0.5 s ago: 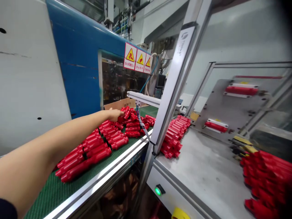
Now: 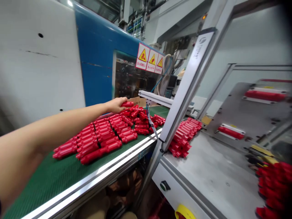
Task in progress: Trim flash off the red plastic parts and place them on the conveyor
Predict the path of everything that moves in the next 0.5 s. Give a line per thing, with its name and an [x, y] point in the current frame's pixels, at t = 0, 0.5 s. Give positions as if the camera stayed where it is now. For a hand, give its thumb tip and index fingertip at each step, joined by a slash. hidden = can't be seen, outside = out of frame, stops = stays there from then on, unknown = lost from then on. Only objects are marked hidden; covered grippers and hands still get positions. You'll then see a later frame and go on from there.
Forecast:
red plastic part: [127, 105] outside
left hand: [128, 109]/[128, 105] outside

